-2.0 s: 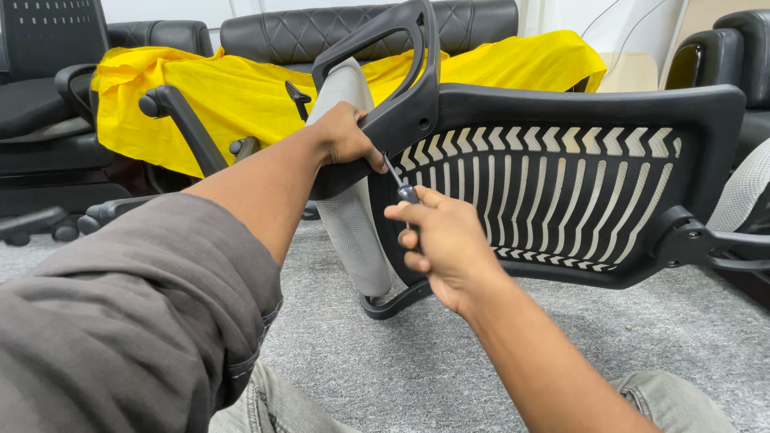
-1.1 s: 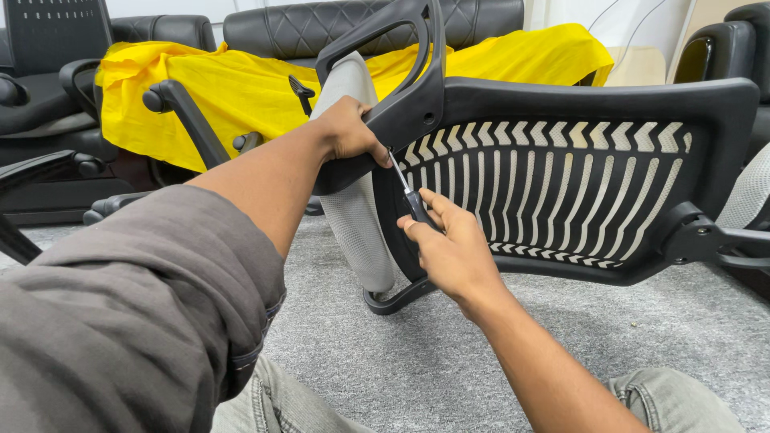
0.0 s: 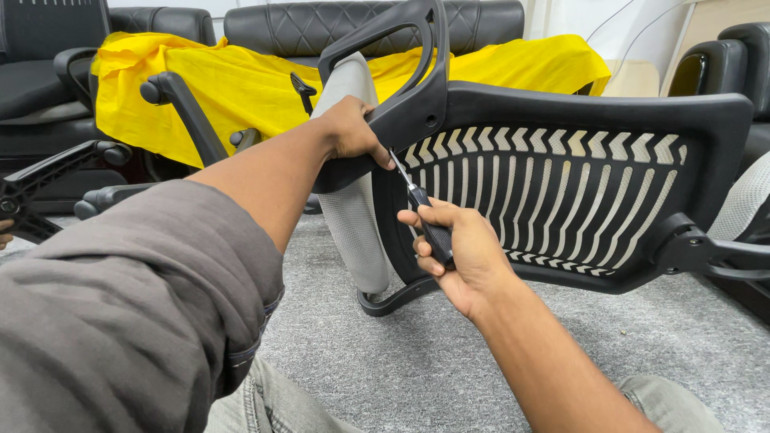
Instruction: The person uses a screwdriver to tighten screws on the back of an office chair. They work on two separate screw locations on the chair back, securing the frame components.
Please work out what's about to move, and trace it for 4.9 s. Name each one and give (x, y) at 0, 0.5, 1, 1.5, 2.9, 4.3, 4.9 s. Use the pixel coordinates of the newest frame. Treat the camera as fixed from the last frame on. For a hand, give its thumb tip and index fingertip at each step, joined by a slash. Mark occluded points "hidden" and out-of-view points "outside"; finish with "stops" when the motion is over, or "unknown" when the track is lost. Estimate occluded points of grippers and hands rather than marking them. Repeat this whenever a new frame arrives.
right hand: (423, 207)/(411, 202) (406, 209)/(399, 215) (404, 216)/(390, 214) (420, 213)/(407, 193) (418, 204)/(415, 211) (418, 215)/(417, 203) (430, 243)/(431, 193)

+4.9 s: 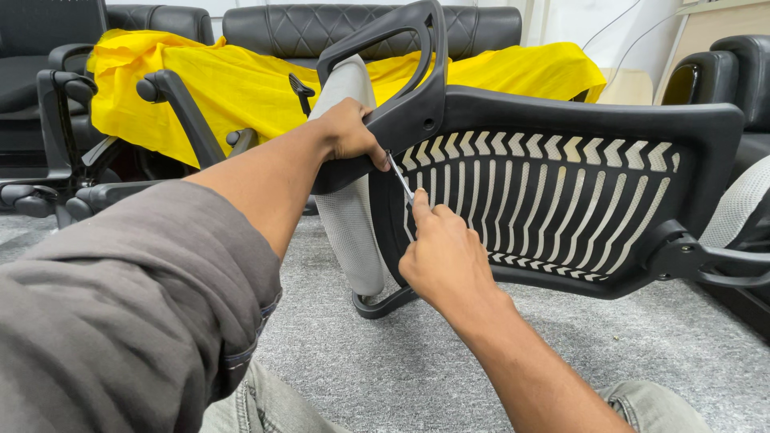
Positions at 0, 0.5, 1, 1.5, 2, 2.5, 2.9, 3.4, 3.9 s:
right hand: (427, 246)/(429, 196) (408, 242)/(397, 210) (404, 224)/(405, 235) (415, 230)/(430, 224) (424, 209)/(413, 210) (405, 223)/(405, 225) (402, 235)/(401, 234) (419, 214)/(408, 213) (418, 208)/(406, 198)

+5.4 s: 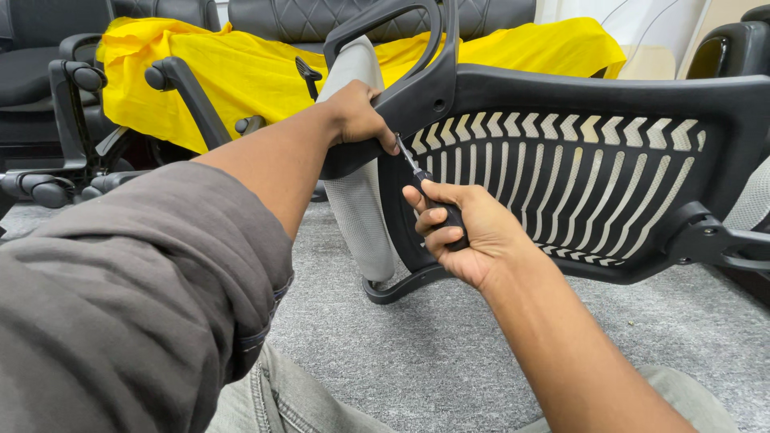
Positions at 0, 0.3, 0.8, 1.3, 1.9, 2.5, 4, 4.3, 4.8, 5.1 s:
right hand: (423, 180)/(410, 190) (426, 197)/(422, 188) (447, 202)/(433, 180) (431, 196)/(421, 184) (426, 224)/(435, 189) (448, 175)/(430, 178) (421, 208)/(415, 219) (424, 217)/(424, 204) (435, 184)/(429, 194) (418, 187)/(416, 202)

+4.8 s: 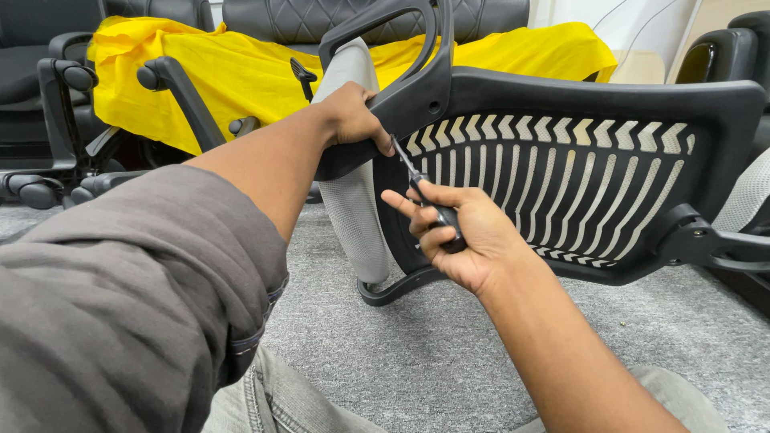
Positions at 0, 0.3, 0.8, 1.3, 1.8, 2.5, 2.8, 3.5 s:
black-handled screwdriver: (421, 185) (416, 182) (414, 196) (418, 191) (417, 194) (409, 201) (408, 198) (412, 192)
right hand: (427, 184)/(421, 194) (410, 187)/(408, 202) (403, 217)/(415, 214) (415, 201)/(417, 209) (423, 198)/(413, 204) (421, 208)/(400, 211) (419, 207)/(398, 213) (422, 201)/(402, 207)

